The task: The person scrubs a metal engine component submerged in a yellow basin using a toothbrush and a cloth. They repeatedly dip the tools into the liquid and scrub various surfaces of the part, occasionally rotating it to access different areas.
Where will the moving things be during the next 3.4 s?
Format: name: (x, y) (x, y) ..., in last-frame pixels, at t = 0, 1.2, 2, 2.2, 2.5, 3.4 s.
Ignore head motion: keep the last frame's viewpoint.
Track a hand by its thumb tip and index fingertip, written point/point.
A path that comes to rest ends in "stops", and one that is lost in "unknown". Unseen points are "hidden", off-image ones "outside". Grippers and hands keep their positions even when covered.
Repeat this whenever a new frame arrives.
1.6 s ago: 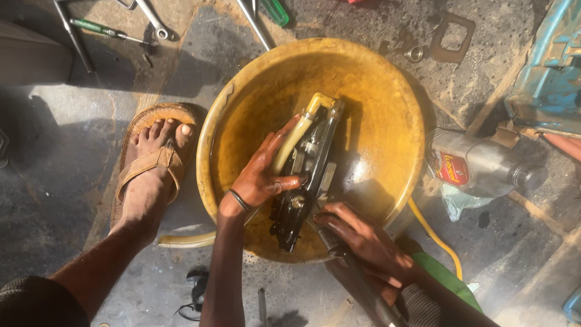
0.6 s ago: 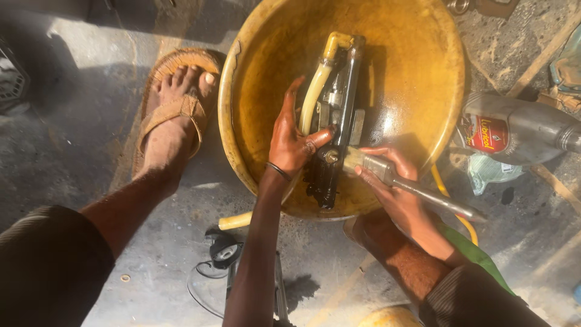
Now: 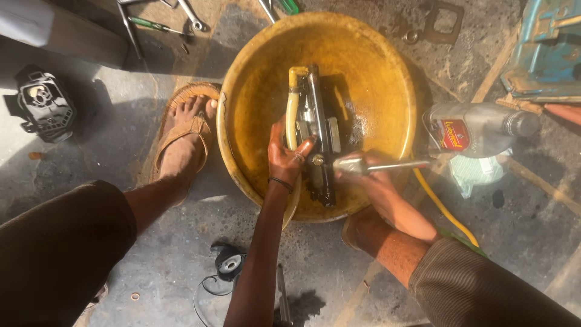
dark metal engine part with yellowish hose: (315, 134) (321, 132) (322, 122) (323, 119) stops
dark-handled brush with pale bristles: (377, 166) (379, 145) (355, 209) (326, 200) (347, 197) (349, 189)
left hand: (315, 132)/(294, 109) (320, 137)/(301, 119) (324, 136)/(299, 125) (324, 136)/(298, 124) (322, 135)/(297, 123) (323, 134)/(299, 119)
right hand: (342, 170)/(340, 165) (354, 168)/(370, 163) (331, 201)/(333, 184) (314, 191)/(321, 180) (331, 186)/(341, 177) (325, 184)/(324, 183)

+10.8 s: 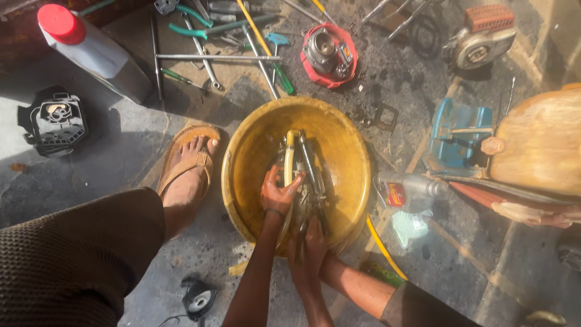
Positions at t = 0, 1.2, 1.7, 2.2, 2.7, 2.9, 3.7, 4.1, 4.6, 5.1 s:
dark metal engine part with yellowish hose: (305, 176) (302, 181) (301, 178) (302, 168) (300, 181) (298, 184) (291, 184) (294, 186) stops
dark-handled brush with pale bristles: (303, 223) (296, 228) (299, 238) (302, 226) (354, 218) (346, 189) (302, 171) (304, 172) (321, 181) (338, 184)
left hand: (302, 175)/(281, 168) (296, 176)/(285, 173) (293, 179)/(285, 174) (292, 177)/(284, 173) (290, 177)/(287, 173) (288, 180)/(283, 178) (281, 175)/(283, 172) (285, 177)/(281, 176) (286, 178)/(282, 178) (286, 178)/(271, 178)
right hand: (296, 230)/(305, 215) (296, 217)/(305, 204) (293, 217)/(301, 204) (296, 215)/(304, 203) (327, 202)/(328, 185) (326, 187)/(318, 174) (300, 171)/(280, 162) (297, 171)/(281, 166) (311, 179)/(292, 169) (322, 173)/(306, 165)

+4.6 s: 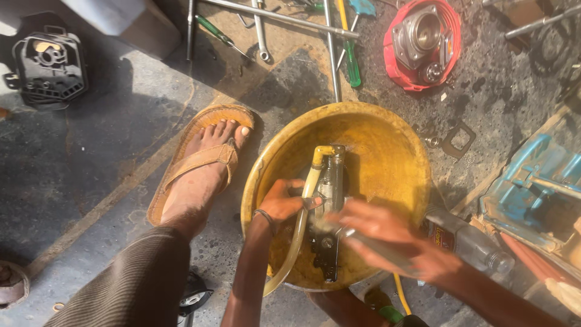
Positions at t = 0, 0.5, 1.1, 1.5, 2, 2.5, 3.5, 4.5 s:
dark-handled brush with pale bristles: (366, 243) (381, 233) (336, 222) (339, 261) (395, 219) (418, 264) (371, 281) (356, 281)
left hand: (318, 201)/(312, 191) (319, 200)/(299, 184) (317, 199)/(298, 180) (314, 197)/(308, 184) (314, 199)/(302, 181) (315, 197)/(308, 183) (311, 199)/(309, 172) (308, 196)/(302, 168)
right hand: (352, 231)/(332, 212) (365, 209)/(348, 194) (338, 216)/(332, 205) (344, 268)/(345, 259) (364, 211)/(359, 189) (380, 261)/(375, 240) (366, 259)/(350, 237) (359, 261)/(338, 250)

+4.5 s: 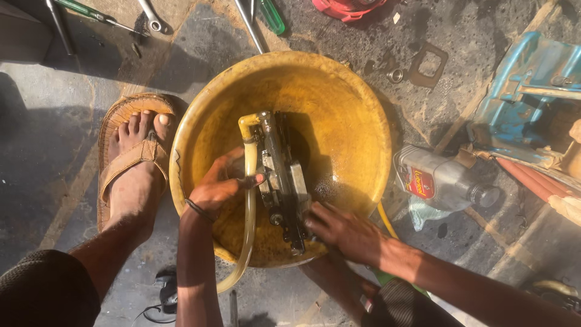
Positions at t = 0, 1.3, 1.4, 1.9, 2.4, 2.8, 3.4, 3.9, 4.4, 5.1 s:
dark metal engine part with yellowish hose: (280, 180) (283, 191) (280, 189) (288, 187) (295, 185) (294, 186) (294, 184) (290, 182) (293, 180) (287, 184)
dark-handled brush with pale bristles: (334, 253) (334, 136) (333, 128) (348, 128) (370, 146) (337, 173) (336, 163) (320, 147) (329, 128) (319, 164)
left hand: (256, 183)/(247, 152) (267, 186)/(250, 157) (266, 184)/(254, 156) (276, 182)/(257, 155) (288, 181)/(264, 154) (291, 181)/(268, 160) (294, 178)/(268, 161) (290, 176)/(275, 164) (291, 177)/(276, 163) (284, 183)/(270, 161)
right hand: (334, 231)/(310, 226) (299, 168)/(287, 159) (294, 158)/(283, 148) (302, 152)/(302, 146) (330, 159)/(336, 151) (322, 164)/(322, 152) (305, 170)/(298, 153) (295, 155)/(287, 136) (303, 155)/(291, 142) (309, 163)/(281, 148)

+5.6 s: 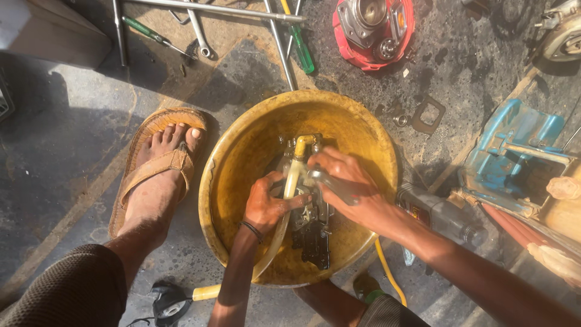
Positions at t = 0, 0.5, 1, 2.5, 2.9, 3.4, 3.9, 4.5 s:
dark metal engine part with yellowish hose: (310, 202) (306, 200) (305, 199) (304, 202) (306, 203) (307, 202) (301, 199) (284, 200)
dark-handled brush with pale bristles: (330, 183) (326, 188) (389, 159) (342, 175) (341, 161) (342, 172) (360, 159) (346, 202)
left hand: (307, 201)/(297, 180) (301, 199)/(295, 181) (299, 198)/(293, 179) (294, 200)/(289, 180) (295, 198)/(290, 176) (293, 202)/(284, 177) (299, 200)/(278, 172) (267, 181)/(253, 159)
right hand: (323, 183)/(313, 172) (321, 199)/(315, 184) (348, 143)/(343, 122) (340, 162)/(331, 142) (342, 163)/(333, 138) (340, 161)/(332, 137) (347, 155)/(339, 140) (358, 193)/(338, 176)

